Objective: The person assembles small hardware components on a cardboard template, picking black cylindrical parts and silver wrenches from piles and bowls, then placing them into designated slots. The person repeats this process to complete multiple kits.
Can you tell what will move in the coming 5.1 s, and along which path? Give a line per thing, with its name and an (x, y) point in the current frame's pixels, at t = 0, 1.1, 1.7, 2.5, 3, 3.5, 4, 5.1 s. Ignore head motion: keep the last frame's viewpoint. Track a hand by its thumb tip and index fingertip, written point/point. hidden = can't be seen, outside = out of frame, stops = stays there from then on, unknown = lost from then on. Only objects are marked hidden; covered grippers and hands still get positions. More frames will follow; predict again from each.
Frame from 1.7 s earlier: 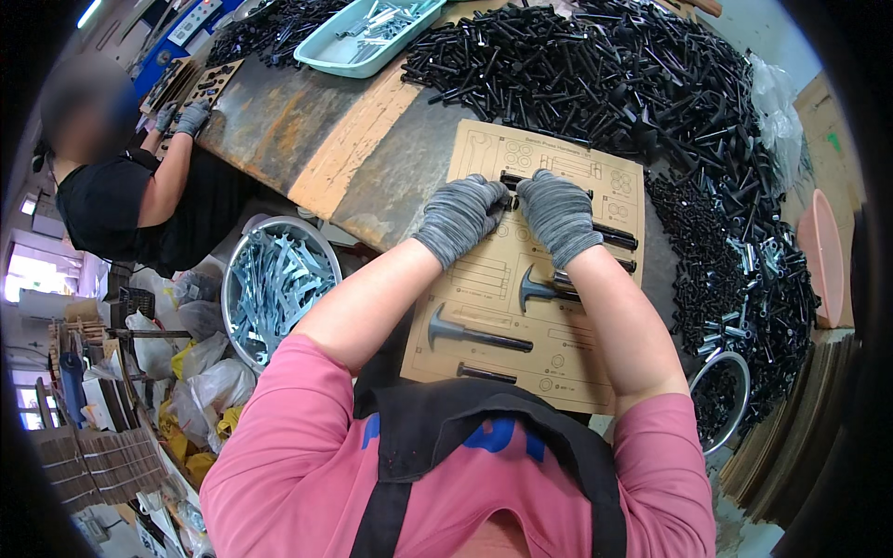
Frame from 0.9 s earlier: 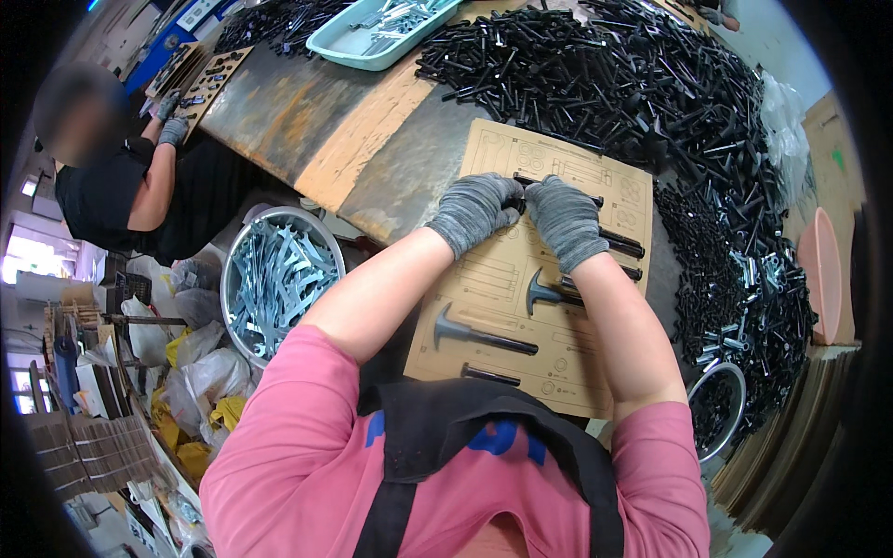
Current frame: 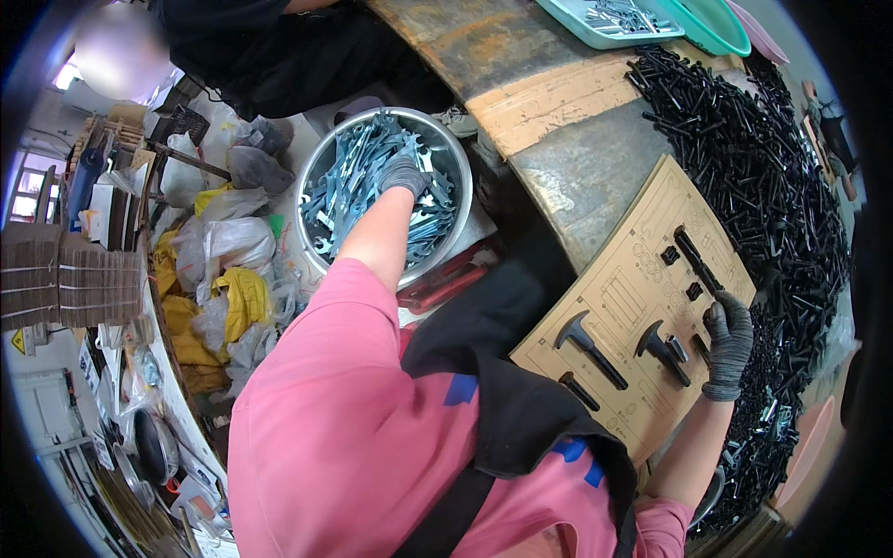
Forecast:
printed cardboard template: (642, 310) (642, 310) (642, 310) (642, 310) (642, 310) (639, 305) (620, 303) (471, 95)
silver wrench: hidden (562, 184) (620, 269) (636, 191) stops
left hand: (428, 174)/(412, 163) (595, 192)/(593, 192) (679, 264)/(658, 287) (657, 212)/(646, 187) (649, 216)/(641, 191) (547, 276)/(536, 240) (486, 298)/(496, 294) (345, 76)/(345, 72)
right hand: (715, 312)/(716, 302) (604, 254)/(600, 230) (658, 300)/(670, 278) (738, 286)/(742, 272) (743, 282)/(740, 274) (736, 282)/(748, 275) (728, 268)/(734, 264) (639, 118)/(640, 115)

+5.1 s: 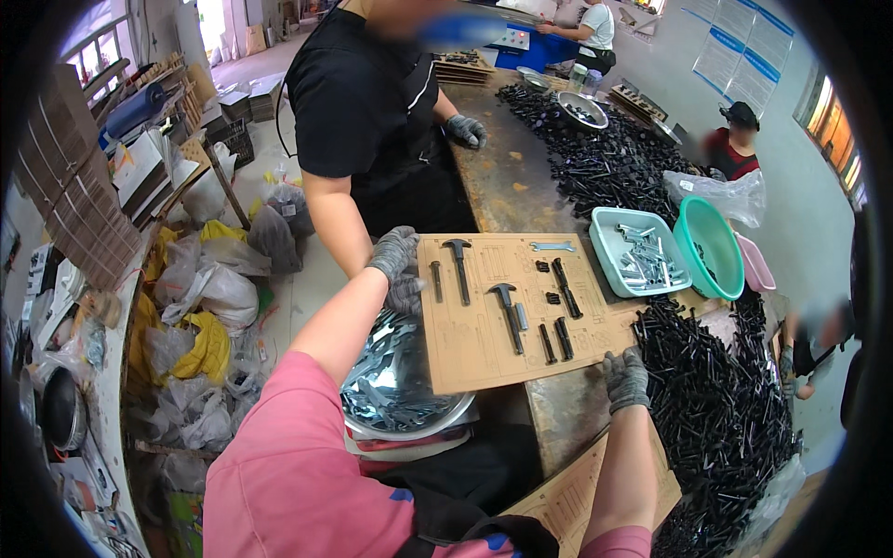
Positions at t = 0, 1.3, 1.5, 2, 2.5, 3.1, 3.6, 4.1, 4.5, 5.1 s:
printed cardboard template: (511, 307) hidden hidden (515, 149) stops
silver wrench: hidden hidden hidden (570, 468) (659, 521) (652, 540) (655, 447) (647, 449) (644, 444) (649, 440)
left hand: (418, 235)/(417, 228) (408, 386)/(411, 377) (419, 390)/(419, 377) (536, 424)/(540, 422) (635, 481)/(647, 467) (619, 510)/(643, 492) (624, 429)/(619, 412) (617, 432)/(617, 413) (619, 426)/(613, 406) (634, 379)/(645, 361)
right hand: (627, 353)/(628, 348) (661, 500)/(659, 482) (651, 498)/(650, 480) (591, 475)/(595, 448) (658, 507)/(655, 493) (618, 522)/(626, 510) (634, 507)/(650, 494) (617, 494)/(621, 486) (635, 483)/(640, 473) (648, 405)/(652, 417)

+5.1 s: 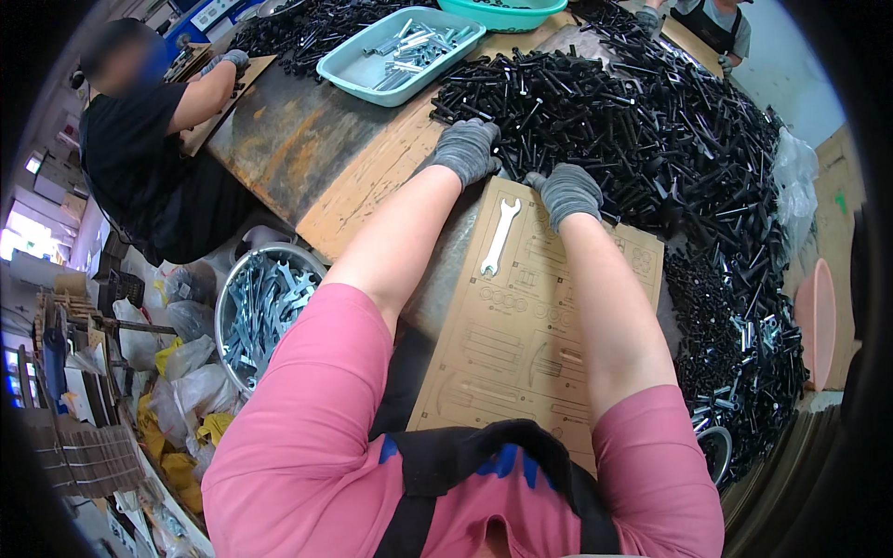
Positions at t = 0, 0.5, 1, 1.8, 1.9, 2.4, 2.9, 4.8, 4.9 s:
pair of black bolts: hidden hidden (454, 128) (556, 247) (555, 246) (549, 252) stops
black T-shaped bolt: hidden hidden hidden hidden hidden hidden hidden (667, 306) (587, 347)
black T-shaped bolt: hidden hidden hidden hidden hidden hidden hidden (739, 304) (669, 339)
left hand: (494, 164)/(492, 137) (485, 154)/(491, 145) (457, 135)/(451, 129) (543, 248)/(544, 238) (541, 240)/(542, 227) (543, 260)/(557, 242) (538, 259)/(545, 244) (560, 302)/(565, 284) (551, 320)/(558, 293)
right hand: (533, 177)/(556, 184) (523, 178)/(548, 182) (540, 179)/(548, 180) (614, 276)/(618, 265) (620, 276)/(623, 262) (597, 277)/(601, 253) (588, 276)/(589, 255) (713, 305)/(708, 295) (639, 346)/(640, 334)

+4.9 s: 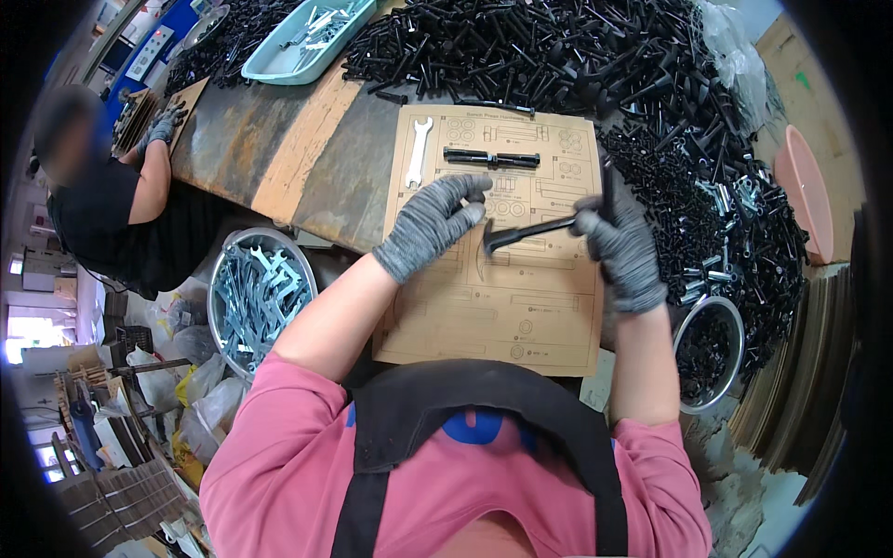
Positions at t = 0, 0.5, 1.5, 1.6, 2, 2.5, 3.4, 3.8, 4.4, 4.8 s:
black T-shaped bolt: (530, 230) (530, 259) stops
black T-shaped bolt: (608, 195) (637, 240) (439, 307) (435, 309) (446, 311) stops
silver metal sleeve: hidden hidden hidden hidden hidden hidden (549, 232) (526, 240) stops
left hand: (484, 212)/(487, 187) (500, 266)/(500, 250) (408, 313)/(415, 287) (405, 313)/(413, 291) (388, 290)/(391, 262) (387, 278)/(386, 254) (391, 259)/(394, 238) (391, 267)/(392, 245) (395, 262)/(397, 240) (401, 263)/(403, 241)
right hand: (583, 214)/(583, 205) (611, 245)/(606, 247) (495, 320)/(498, 304) (496, 320)/(497, 304) (650, 226)/(651, 210) (695, 185)/(698, 177) (567, 236)/(570, 222) (541, 247)/(545, 239) (747, 260)/(760, 234) (749, 259)/(755, 234)

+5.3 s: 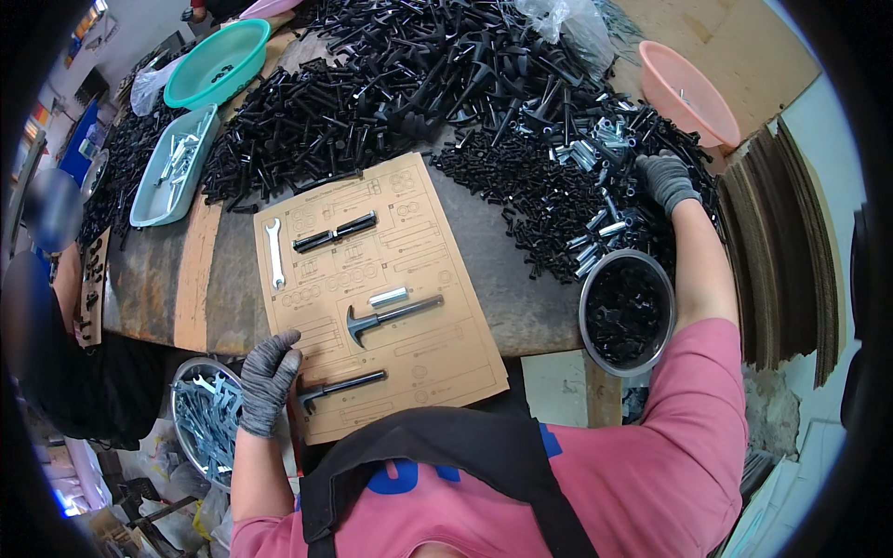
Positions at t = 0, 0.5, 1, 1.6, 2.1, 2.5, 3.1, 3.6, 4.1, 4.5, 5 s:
pair of black bolts: hidden (611, 155) (404, 211) (407, 237) (411, 233) (416, 230) (407, 234) stops
black bolt: hidden hidden hidden (443, 219) (432, 250) (420, 251) (427, 256) (410, 264) stops
black bolt: hidden hidden hidden hidden (462, 235) (479, 230) (492, 245) (385, 370) (374, 405) (366, 411) (366, 412)
left hand: (294, 356)/(292, 338) (312, 337)/(309, 309) (419, 239)/(418, 221) (398, 246)/(390, 230) (406, 242)/(407, 222) (414, 241)/(411, 219) (415, 263)/(418, 249) (369, 254)/(361, 230) (350, 420)/(340, 394) (352, 423)/(338, 393) (484, 256)/(482, 217)
right hand: (649, 175)/(640, 168) (617, 163)/(615, 150) (405, 216)/(394, 201) (439, 223)/(443, 204) (436, 252)/(439, 237) (458, 236)/(458, 218) (481, 233)/(487, 225) (398, 377)/(388, 360) (404, 406)/(403, 391) (427, 376)/(422, 360) (525, 245)/(530, 216)

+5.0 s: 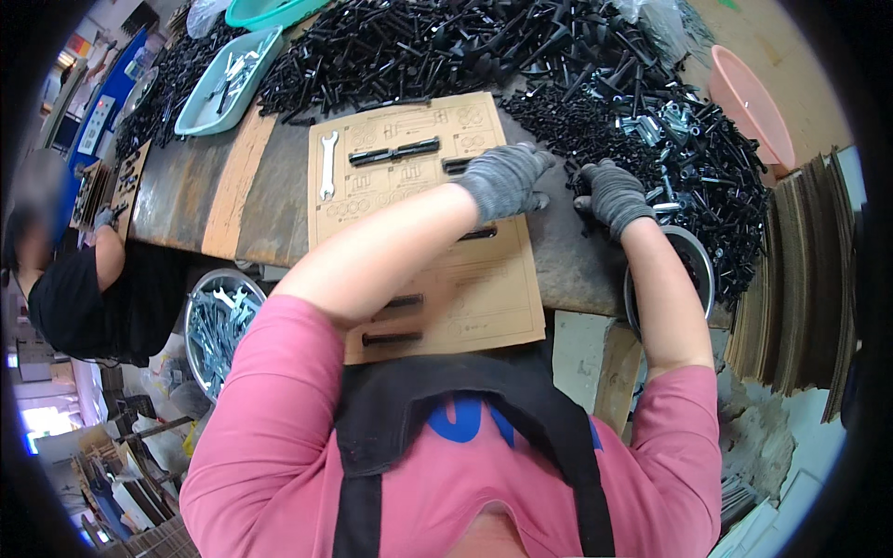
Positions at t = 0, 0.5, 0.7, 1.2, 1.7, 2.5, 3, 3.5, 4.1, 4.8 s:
left hand: (542, 202)/(544, 165) (558, 185)/(563, 174) (557, 187)/(561, 176) (419, 173)/(424, 158) (390, 181)/(405, 159) (386, 194)/(384, 174) (422, 183)/(415, 170) (418, 181)/(409, 159) (551, 182)/(562, 173) (570, 176)/(569, 173)
right hand: (580, 204)/(588, 178) (590, 196)/(585, 190) (593, 194)/(585, 189) (590, 192)/(585, 188) (446, 165)/(438, 162) (423, 176)/(420, 162) (435, 164)/(437, 163) (475, 143)/(471, 130) (579, 196)/(576, 188) (585, 195)/(585, 194)

